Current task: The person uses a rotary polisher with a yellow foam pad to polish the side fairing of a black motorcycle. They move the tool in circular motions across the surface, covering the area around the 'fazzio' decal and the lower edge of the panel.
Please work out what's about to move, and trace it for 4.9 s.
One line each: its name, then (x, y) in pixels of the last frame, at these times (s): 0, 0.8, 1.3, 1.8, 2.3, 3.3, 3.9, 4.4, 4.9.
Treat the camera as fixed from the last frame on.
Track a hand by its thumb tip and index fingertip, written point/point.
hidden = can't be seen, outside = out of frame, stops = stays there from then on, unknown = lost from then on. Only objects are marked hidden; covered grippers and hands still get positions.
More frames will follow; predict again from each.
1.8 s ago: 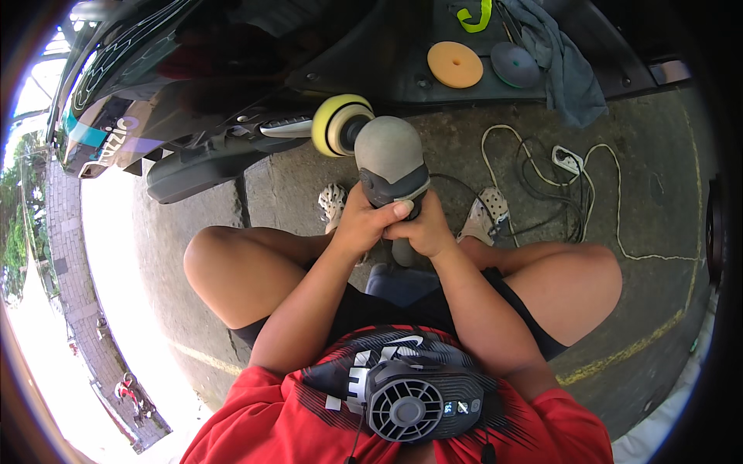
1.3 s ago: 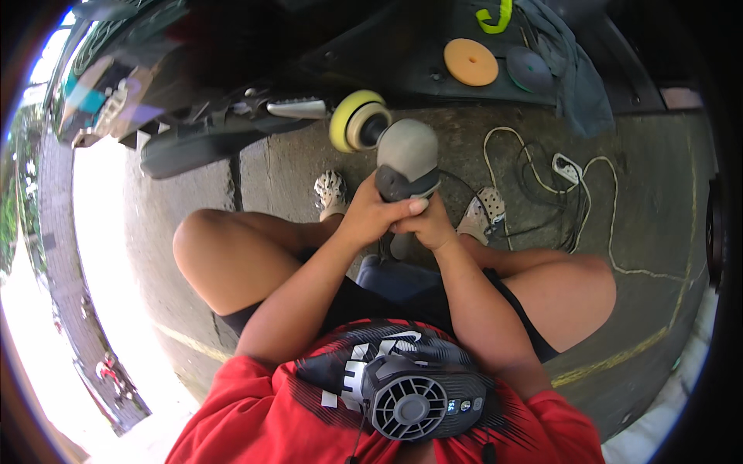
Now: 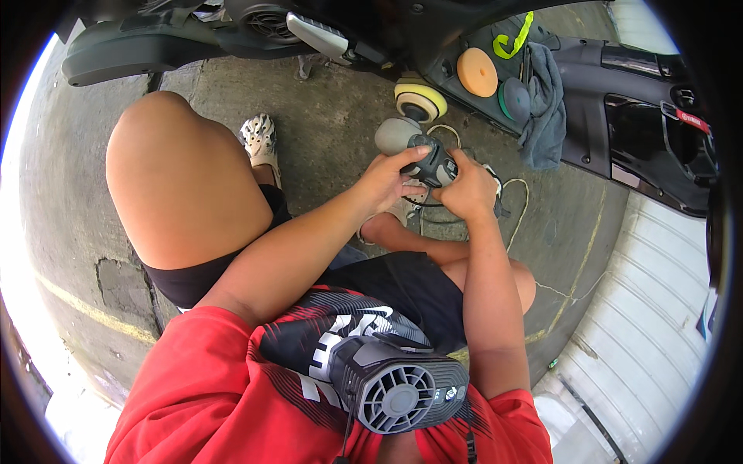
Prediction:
grey rotary polisher: (430, 160) (422, 155) (421, 152) (457, 171) (416, 152) (464, 170) (467, 170) (420, 152) (439, 153)
yellow foam pad: (421, 94) (406, 80) (412, 76) (454, 111) (400, 86) (458, 110) (454, 108) (399, 85) (418, 80)
left hand: (422, 146)/(426, 145) (403, 133)/(407, 135) (407, 132)/(405, 131) (442, 144)/(446, 150) (381, 125)/(397, 129) (449, 149)/(455, 150) (450, 150)/(454, 149) (390, 128)/(403, 126) (418, 134)/(427, 135)
right hand: (440, 191)/(450, 157) (436, 181)/(440, 145) (436, 180)/(439, 142) (466, 195)/(472, 166) (420, 173)/(429, 143) (476, 187)/(479, 164) (483, 186)/(480, 157) (429, 167)/(432, 141) (453, 179)/(456, 138)

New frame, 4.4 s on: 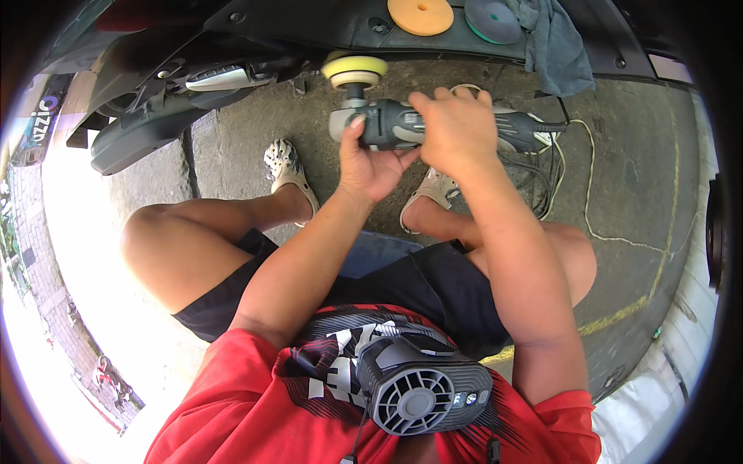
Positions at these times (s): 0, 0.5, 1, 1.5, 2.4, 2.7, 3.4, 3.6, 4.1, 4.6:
grey rotary polisher: (412, 125) (426, 118) (336, 114) (324, 106) (402, 102) (382, 103) (318, 108) (282, 107) (278, 108) (197, 132)
yellow foam pad: (354, 67) (365, 53) (276, 29) (269, 1) outside (328, 8) (266, 25) (222, 21) (220, 22) (146, 53)
left hand: (360, 114)/(389, 104) (381, 109)/(412, 104) (309, 124)/(324, 100) (262, 166)/(270, 103) (257, 67)/(240, 56) (288, 112)/(270, 88) (301, 134)/(291, 86) (262, 137)/(258, 88) (257, 137)/(256, 91) (168, 152)/(166, 113)
right hand: (430, 138)/(421, 108) (459, 143)/(442, 94) (396, 137)/(368, 82) (369, 144)/(367, 80) (399, 154)/(406, 98) (404, 140)/(397, 83) (367, 140)/(357, 82) (342, 135)/(323, 74) (337, 140)/(321, 78) (259, 159)/(240, 92)

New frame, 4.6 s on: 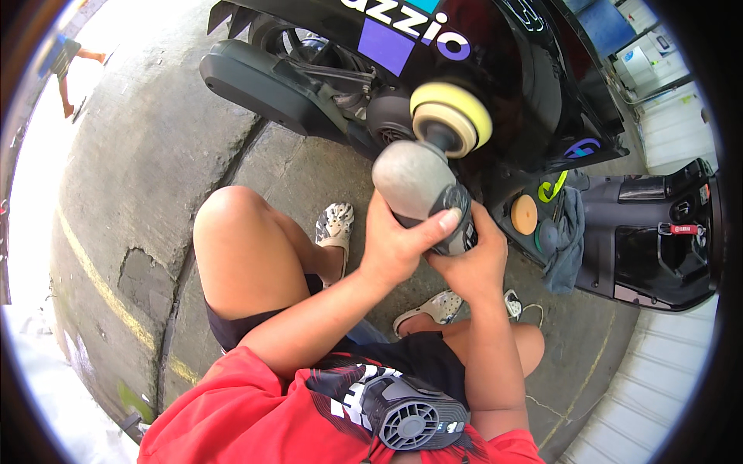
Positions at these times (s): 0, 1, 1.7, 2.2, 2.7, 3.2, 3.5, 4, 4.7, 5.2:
grey rotary polisher: (425, 197) (356, 128) (318, 84) (321, 103) outside (566, 89) (573, 188) (327, 68) (497, 160) (564, 79)
yellow foam pad: (454, 110) (358, 34) outside outside outside outside (542, 76) outside (494, 51) outside
left hand: (455, 216)/(432, 168) (350, 154)/(366, 119) (240, 117)/(365, 63) (243, 102)/(360, 61) outside (598, 104)/(564, 118) (590, 239)/(560, 200) (254, 87)/(394, 75) (526, 248)/(517, 200) (613, 52)/(584, 109)
right hand: (429, 246)/(455, 199) (350, 194)/(369, 137) (312, 181)/(364, 95) (337, 237)/(368, 170) (316, 220)/(350, 80) (471, 302)/(457, 216) (466, 330)/(456, 266) (344, 228)/(379, 148) (416, 288)/(429, 231) (536, 291)/(503, 196)

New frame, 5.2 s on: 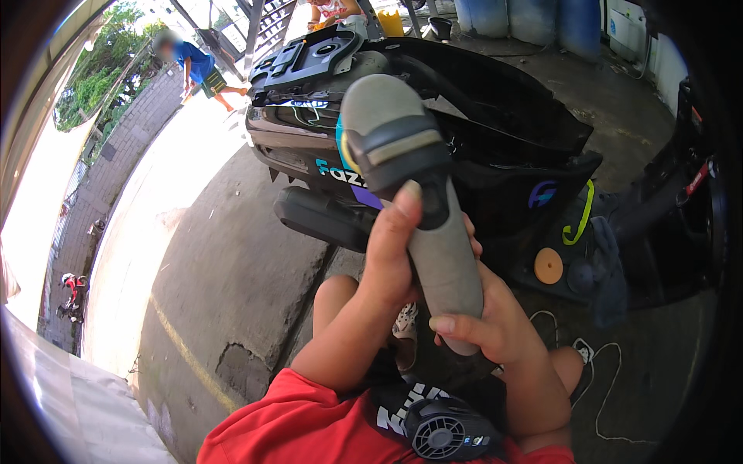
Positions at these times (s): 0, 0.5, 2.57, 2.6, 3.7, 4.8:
grey rotary polisher: (418, 197) (518, 180) (503, 255) (518, 248) (607, 259) (503, 269)
yellow foam pad: (348, 148) (420, 159) (469, 188) (470, 188) (558, 195) (472, 199)
left hand: (400, 183)/(455, 197) (552, 172)/(547, 173) (528, 304)/(530, 260) (542, 296)/(541, 260) (626, 290)/(612, 253) (516, 313)/(507, 271)
right hand: (439, 322)/(436, 272) (588, 311)/(532, 283) (497, 364)/(516, 304) (510, 363)/(528, 301) (560, 363)/(565, 323) (452, 331)/(465, 293)

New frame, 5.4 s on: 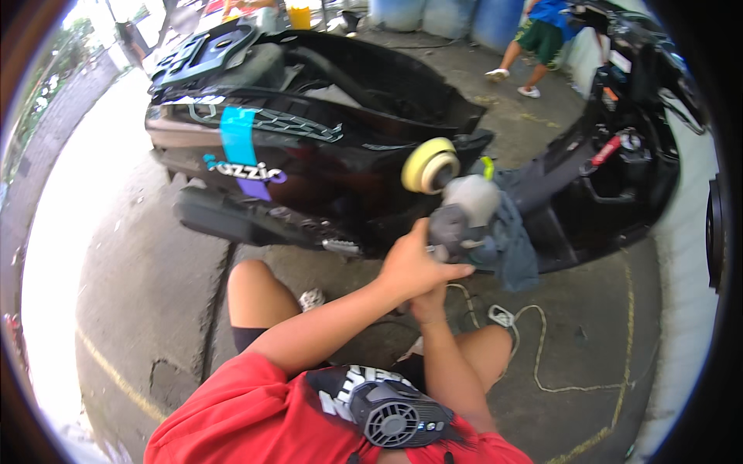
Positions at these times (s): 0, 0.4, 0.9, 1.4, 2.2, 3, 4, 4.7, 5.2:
grey rotary polisher: (457, 223) (379, 274) (423, 289) (404, 348) (398, 347) (386, 349) (399, 353) (416, 340) (420, 351)
yellow foam pad: (425, 164) (363, 192) (432, 220) (398, 299) (364, 316) (369, 303) (509, 230) stops
orange foam pad: (447, 239) (447, 239) (447, 239) (447, 239) (447, 239) (447, 239) (447, 239) (447, 246) (398, 282)
left hand: (461, 272)/(431, 227) (382, 338)/(390, 267) (365, 323)/(401, 254) (366, 291)/(393, 293) (385, 309)/(405, 299) (371, 298)/(390, 299) (376, 303)/(384, 305) (391, 290)/(395, 285) (398, 285)/(405, 281)
right hand: (401, 281)/(415, 249) (358, 342)/(368, 288) (465, 345)/(486, 304) (429, 367)/(451, 342) (356, 345)/(365, 292) (351, 302)/(373, 302) (519, 226)/(532, 226) (467, 237)/(444, 238) (432, 294)/(437, 281)

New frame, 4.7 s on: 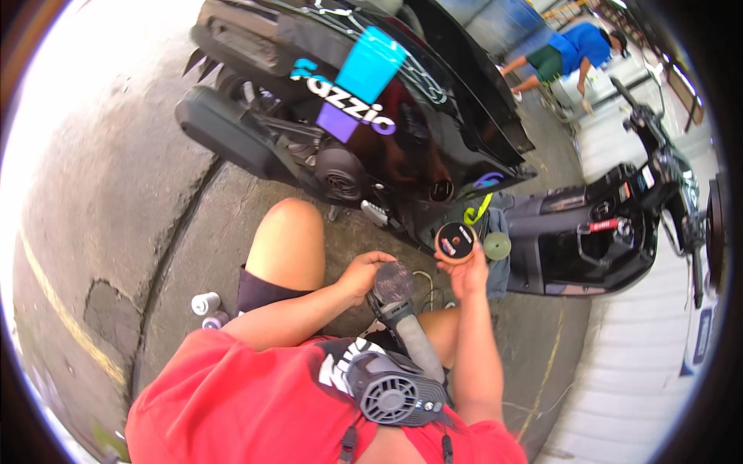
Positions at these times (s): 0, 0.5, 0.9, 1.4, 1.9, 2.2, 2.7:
grey rotary polisher: (403, 319) (407, 331) (394, 323) (493, 406) (461, 428) stops
orange foam pad: (455, 242) (404, 261) (389, 263) (406, 267) (451, 339) (456, 347) (461, 349)
left hand: (392, 266)/(395, 261) (408, 264)/(407, 261) (396, 266)/(390, 263) (403, 278)/(422, 260) (442, 348)/(484, 315) (443, 365)/(490, 334) (447, 371)/(495, 340)
right hand: (475, 242)/(453, 235) (428, 281)/(434, 270) (387, 344)/(417, 309) (498, 447)/(476, 384) outside/(456, 410) (470, 463)/(451, 405) outside/(450, 400)

